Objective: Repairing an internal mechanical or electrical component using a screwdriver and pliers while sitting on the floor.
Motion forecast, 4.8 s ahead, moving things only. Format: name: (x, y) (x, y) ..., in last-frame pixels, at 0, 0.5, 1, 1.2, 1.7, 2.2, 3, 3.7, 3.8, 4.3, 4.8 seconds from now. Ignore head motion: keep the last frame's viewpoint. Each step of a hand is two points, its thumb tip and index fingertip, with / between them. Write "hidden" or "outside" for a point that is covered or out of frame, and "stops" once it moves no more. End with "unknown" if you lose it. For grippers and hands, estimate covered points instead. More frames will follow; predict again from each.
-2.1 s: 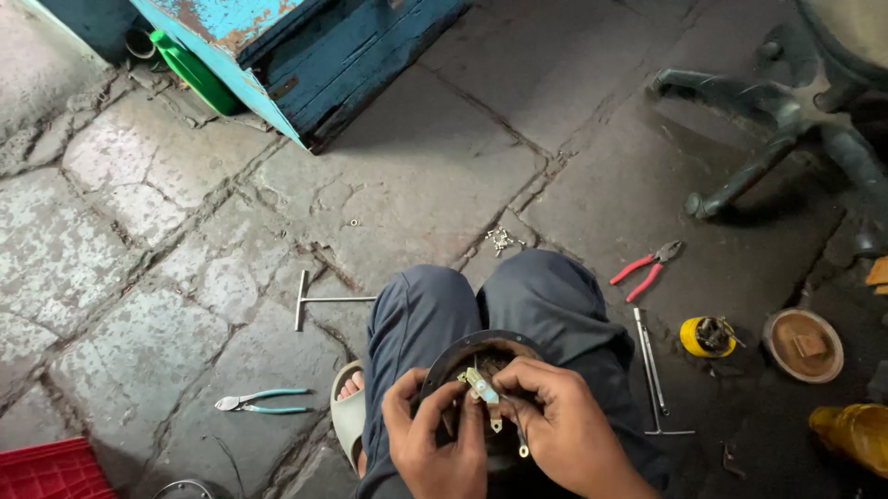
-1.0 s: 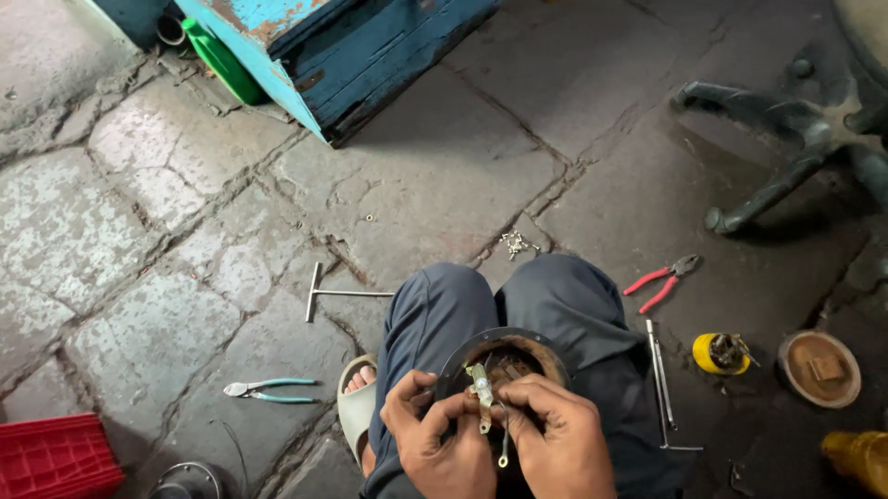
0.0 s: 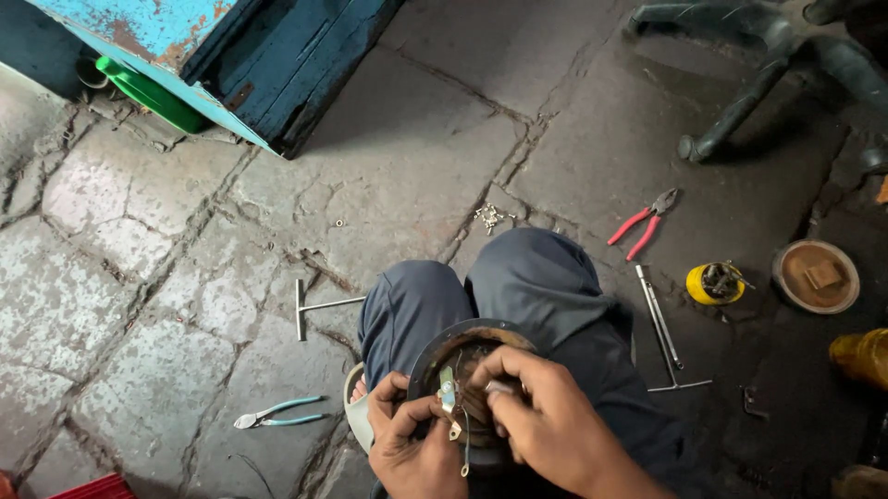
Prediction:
small silver cylindrical capacitor: (498, 388) (496, 376) (496, 384) (497, 388) (490, 389) (466, 398) (459, 413) (458, 411) stops
left hand: (458, 405)/(448, 404) (453, 409)/(447, 405) (454, 408)/(446, 407) (454, 410)/(448, 406) (452, 416)/(446, 409) (449, 411)/(448, 406) (449, 421)/(446, 418) (445, 419)/(442, 418) (447, 424)/(446, 420) stops
right hand: (492, 398)/(477, 395) (462, 387)/(453, 391) (458, 385)/(445, 391) (459, 388)/(447, 393) (495, 405)/(471, 370) (478, 413)/(470, 387) (466, 437)/(465, 404) (462, 422)/(485, 381) (466, 428)/(480, 382) (474, 409)/(475, 399) (467, 417)/(469, 393)

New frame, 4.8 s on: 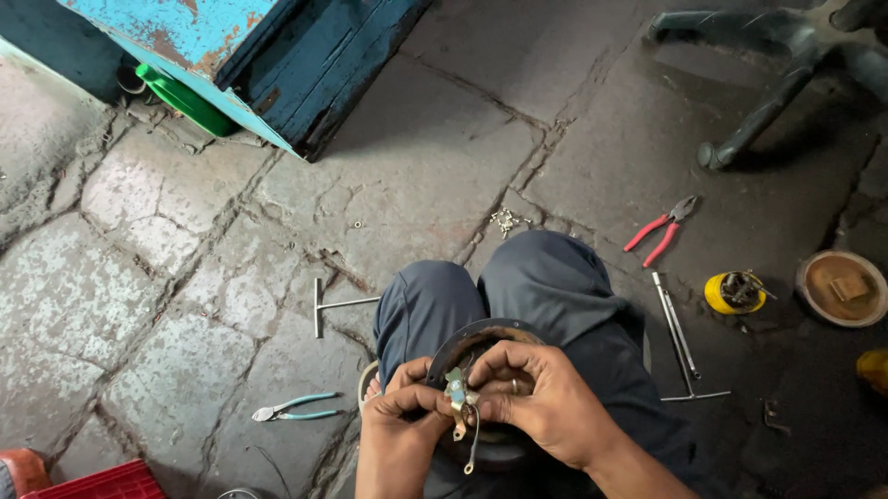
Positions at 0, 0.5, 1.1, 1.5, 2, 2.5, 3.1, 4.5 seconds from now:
left hand: (461, 414)/(454, 407) (454, 434)/(459, 404) (472, 438)/(452, 398) (466, 422)/(462, 395) (453, 430)/(462, 400) (455, 415)/(467, 399) (456, 412)/(467, 400) (453, 429)/(469, 423)
right hand: (474, 408)/(476, 385) (474, 406)/(480, 393) (478, 415)/(504, 387) (481, 416)/(472, 397) (482, 423)/(485, 414) (481, 413)/(469, 394) (484, 399)/(485, 398) (468, 420)/(493, 369)

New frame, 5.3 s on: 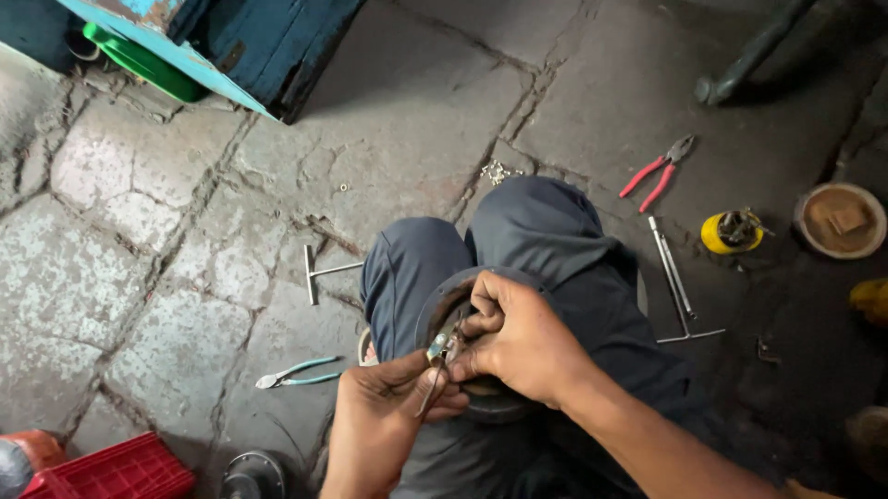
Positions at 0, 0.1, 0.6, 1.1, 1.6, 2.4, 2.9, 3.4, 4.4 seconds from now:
metal contact bracket with wire terminals: (440, 345) (443, 349) (448, 347) (441, 336) (483, 302) (468, 326) (458, 325) (453, 326) (456, 335)
small silver cylindrical capacitor: hidden hidden hidden hidden (487, 308) (465, 333) (452, 333) (446, 330) (454, 336)
left hand: (438, 371)/(452, 360) (440, 375)/(451, 349) (440, 376)/(452, 353) (449, 370)/(442, 355) (486, 366)/(468, 360) (442, 342)/(428, 316) (455, 347)/(442, 313) (450, 343)/(436, 317) (445, 338)/(436, 323)
right hand: (454, 372)/(485, 322) (459, 373)/(491, 323) (458, 372)/(498, 332) (473, 355)/(465, 331) (514, 292)/(485, 294) (498, 320)/(472, 315) (473, 334)/(461, 324) (461, 329)/(450, 305) (472, 335)/(461, 321)

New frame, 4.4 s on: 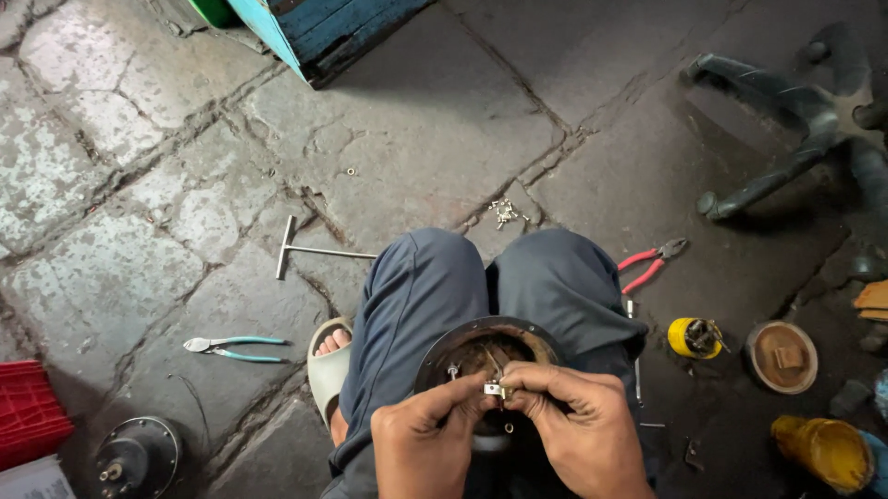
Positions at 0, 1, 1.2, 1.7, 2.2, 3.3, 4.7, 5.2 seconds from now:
metal contact bracket with wire terminals: (495, 390) (496, 393) (499, 397) (509, 391) (513, 359) (500, 346) stops
small silver cylindrical capacitor: (493, 390) (489, 387) (491, 392) (499, 391) hidden (497, 354) stops
left hand: (482, 388)/(478, 371) (483, 401)/(483, 370) (477, 396)/(477, 367) (479, 415)/(502, 375) (496, 367)/(497, 344) (496, 366)/(491, 349) (494, 365)/(487, 360) (494, 367)/(490, 351)
right hand: (510, 394)/(503, 376) (511, 387)/(506, 370) (515, 378)/(505, 363) (526, 365)/(510, 346) (526, 367)/(526, 344) (513, 354)/(511, 340) (507, 352)/(498, 343) (510, 357)/(505, 346)

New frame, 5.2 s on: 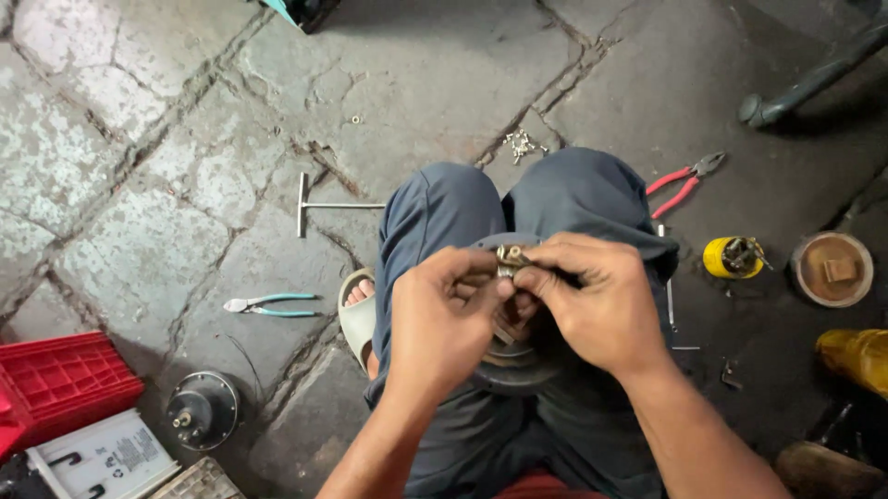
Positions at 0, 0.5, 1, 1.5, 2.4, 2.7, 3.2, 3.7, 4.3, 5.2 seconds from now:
metal contact bracket with wire terminals: (509, 263) (519, 255) (518, 252) (526, 256) (488, 275) (481, 271) (471, 273) (465, 281) (463, 260) (462, 267)
small silver cylindrical capacitor: (506, 272) (515, 273) (518, 269) (528, 267) (503, 272) (501, 269) (491, 276) (482, 282) hidden hidden
left hand: (507, 285)/(503, 269) (499, 292)/(492, 247) (505, 293)/(494, 243) (511, 287)/(499, 236) (485, 279)/(492, 246) (479, 265)/(480, 243) (473, 270)/(472, 251) (466, 282)/(467, 265) (457, 264)/(465, 244) (456, 270)/(463, 251)
right hand: (524, 273)/(518, 262) (542, 255)/(536, 228) (537, 247)/(520, 224) (541, 252)/(519, 225) (508, 281)/(511, 257) (505, 285)/(505, 256) (498, 284)/(497, 261) (492, 291)/(485, 270) (473, 277)/(493, 265) (479, 288)/(490, 278)

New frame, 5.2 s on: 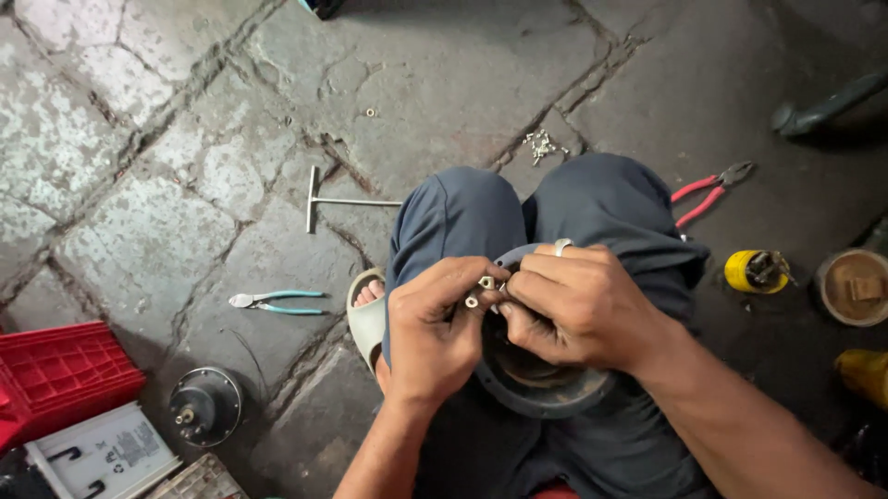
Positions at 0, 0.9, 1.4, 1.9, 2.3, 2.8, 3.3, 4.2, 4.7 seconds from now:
metal contact bracket with wire terminals: (493, 286) (504, 310) (512, 328) (586, 296) (581, 277) (569, 288) (572, 324) (540, 322) (548, 325)
small silver cylindrical capacitor: hidden (518, 317) (550, 312) (580, 307) (585, 285) (571, 299) hidden hidden hidden
left hand: (485, 289)/(495, 269) (499, 310)/(495, 266) (505, 325)/(511, 261) (486, 272)/(521, 182) (543, 325)/(528, 305) (493, 311)/(490, 290) (440, 303)/(441, 269) (526, 342)/(520, 313) (539, 355)/(530, 327)
right hand: (509, 309)/(523, 299) (543, 331)/(540, 298) (525, 364)/(529, 283) (600, 294)/(594, 262) (600, 288)/(582, 245) (617, 294)/(590, 240) (608, 336)/(601, 301) (581, 308)/(585, 290) (576, 335)/(572, 314)

